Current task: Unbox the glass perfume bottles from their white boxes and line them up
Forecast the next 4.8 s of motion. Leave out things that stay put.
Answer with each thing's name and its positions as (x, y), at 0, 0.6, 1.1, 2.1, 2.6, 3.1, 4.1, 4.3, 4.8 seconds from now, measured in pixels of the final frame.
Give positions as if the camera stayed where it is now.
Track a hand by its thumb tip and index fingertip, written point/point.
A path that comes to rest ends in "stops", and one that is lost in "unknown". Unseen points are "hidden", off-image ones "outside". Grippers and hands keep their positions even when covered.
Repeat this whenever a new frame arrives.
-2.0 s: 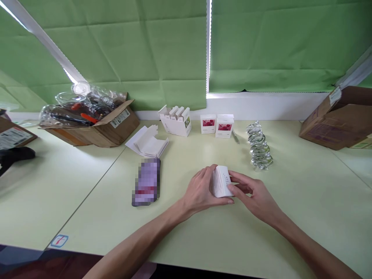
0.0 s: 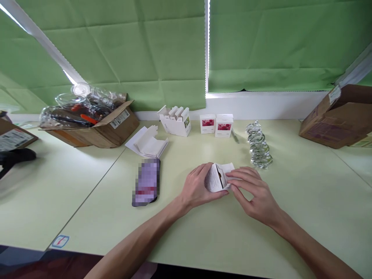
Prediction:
white perfume box: (215, 178) (216, 179) (216, 183) (212, 180) (214, 183) (218, 187) (216, 184) (214, 182) (212, 180)
gold bottle cap: hidden hidden hidden hidden hidden hidden (228, 187) (234, 181) (237, 179)
left hand: (225, 192)/(216, 167) (224, 193)/(219, 168) (227, 204)/(223, 170) (223, 200)/(219, 169) (223, 204)/(221, 171) (225, 200)/(224, 174) (224, 200)/(222, 173) (222, 199)/(220, 170) (220, 198)/(218, 167)
right hand: (234, 187)/(225, 187) (227, 191)/(224, 181) (226, 193)/(223, 171) (227, 192)/(220, 182) (230, 186)/(231, 189) (228, 188)/(222, 188) (227, 186)/(227, 192) (229, 184)/(225, 179) (232, 181)/(230, 177)

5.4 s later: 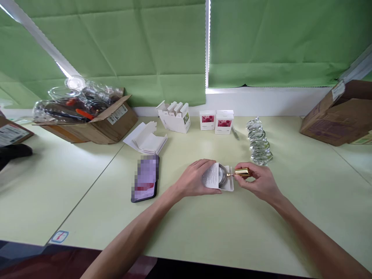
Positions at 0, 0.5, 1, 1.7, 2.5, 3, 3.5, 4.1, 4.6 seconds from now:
white perfume box: (212, 177) (213, 177) (212, 176) (210, 178) (212, 179) (212, 179) (211, 176) (208, 173) (205, 170)
round glass perfume bottle: (221, 176) hidden hidden hidden hidden hidden hidden (219, 172) (216, 171)
left hand: (220, 195)/(219, 165) (219, 193)/(219, 166) (219, 192)/(218, 164) (216, 197)/(217, 165) (218, 192)/(220, 166) (219, 192)/(221, 166) (218, 193)/(219, 165) (216, 191)/(215, 162) (210, 184)/(210, 160)
right hand: (235, 177)/(234, 173) (229, 178)/(229, 173) (232, 172)/(232, 169) (234, 176)/(229, 172) (220, 179)/(218, 180) (221, 182)/(222, 189) (218, 178)/(220, 186) (229, 174)/(224, 173) (223, 172)/(220, 171)

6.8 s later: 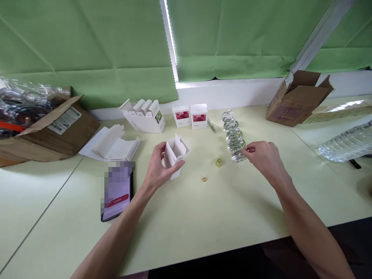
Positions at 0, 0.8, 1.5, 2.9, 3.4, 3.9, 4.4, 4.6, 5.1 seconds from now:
white perfume box: (174, 158) (173, 155) (171, 155) (172, 159) (168, 164) (164, 168) (170, 173) (175, 177) (176, 178)
gold bottle cap: (219, 163) (224, 164) (240, 166) hidden (238, 167) stops
small gold collar ring: (204, 179) (204, 179) (204, 179) (229, 173) (248, 167) (244, 165) (243, 170) stops
white cardboard insert: (176, 148) (169, 148) (170, 149) (170, 149) (169, 149) (170, 152) (182, 155) (187, 158) (189, 164)
left hand: (182, 161)/(169, 144) (185, 160)/(161, 144) (185, 161)/(162, 144) (185, 159)/(163, 145) (185, 161)/(159, 147) (188, 167)/(157, 148) (190, 170)/(165, 150) (185, 170)/(174, 151) (181, 171)/(183, 153)

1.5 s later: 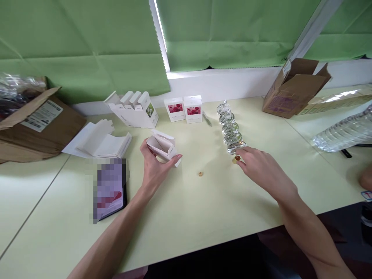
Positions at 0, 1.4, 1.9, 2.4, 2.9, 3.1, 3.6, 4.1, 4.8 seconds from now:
white perfume box: (163, 150) (163, 151) (162, 152) (162, 155) (171, 157) (176, 160) (176, 162) (160, 153) (129, 168)
small gold collar ring: (201, 174) (226, 167) (245, 160) (241, 158) (239, 163) stops
white cardboard insert: (163, 143) (163, 144) (161, 144) (163, 147) (175, 150) (181, 153) (184, 159) (195, 143) (191, 164)
left hand: (179, 156)/(154, 139) (179, 154)/(154, 140) (179, 156)/(151, 142) (182, 162)/(149, 144) (185, 165)/(156, 145) (180, 165)/(166, 146) (175, 167)/(177, 148) (165, 162)/(149, 142) (173, 170)/(130, 156)
right hand: (241, 159)/(239, 163) (228, 169)/(225, 172) (246, 164)/(243, 159) (247, 169)/(242, 163) (245, 171)/(239, 167) (209, 178)/(205, 170) (182, 165)/(189, 173) (206, 147)/(207, 150) (199, 161)/(199, 164)

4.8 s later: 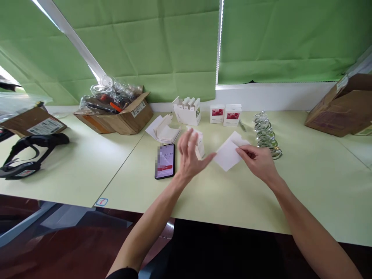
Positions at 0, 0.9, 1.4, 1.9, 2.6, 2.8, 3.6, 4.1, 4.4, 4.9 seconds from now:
white cardboard insert: (230, 152) (233, 169) (224, 153) (220, 149) (167, 126) (161, 113) (167, 118) (167, 121) (163, 125) (167, 127)
left hand: (215, 154)/(197, 133) (217, 151)/(209, 163) (198, 139)/(190, 154) (196, 152)/(196, 149) (157, 121)/(157, 121) (152, 122)/(154, 118) (156, 125)/(160, 120) (159, 127)/(164, 124) (160, 131)/(161, 125) (169, 132)/(168, 122)
right hand: (238, 150)/(236, 154) (247, 152)/(249, 170) (249, 159)/(252, 164) (245, 155)/(242, 144) (226, 162)/(221, 160) (228, 163)/(221, 161) (227, 163)/(221, 163) (226, 164)/(221, 162) (226, 166)/(220, 164) (227, 168)/(221, 164)

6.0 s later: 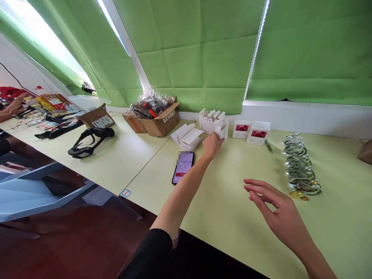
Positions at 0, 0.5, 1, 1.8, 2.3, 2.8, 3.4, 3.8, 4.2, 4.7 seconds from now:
white perfume box: (219, 131) (216, 125) (213, 120) (217, 121) stops
white perfume box with red picture: (241, 129) (241, 129) (241, 129) (242, 128) (239, 143) (238, 162) (243, 164) (248, 168) (246, 169) (244, 174)
left hand: (223, 139)/(217, 138) (220, 131)/(213, 130) (220, 126)/(211, 130) (239, 128)/(239, 120) (235, 143)/(233, 139) (235, 163)/(233, 158) (243, 174)/(245, 162) (251, 189)/(254, 160) (251, 184)/(246, 163) (251, 189)/(248, 167)
right hand: (251, 193)/(243, 188) (250, 194)/(240, 190) (250, 196)/(241, 191) (252, 191)/(242, 189) (261, 188)/(251, 183) (264, 174)/(257, 167) (251, 168)/(243, 157) (257, 168)/(249, 155) (249, 168)/(241, 168) (247, 174)/(240, 171)

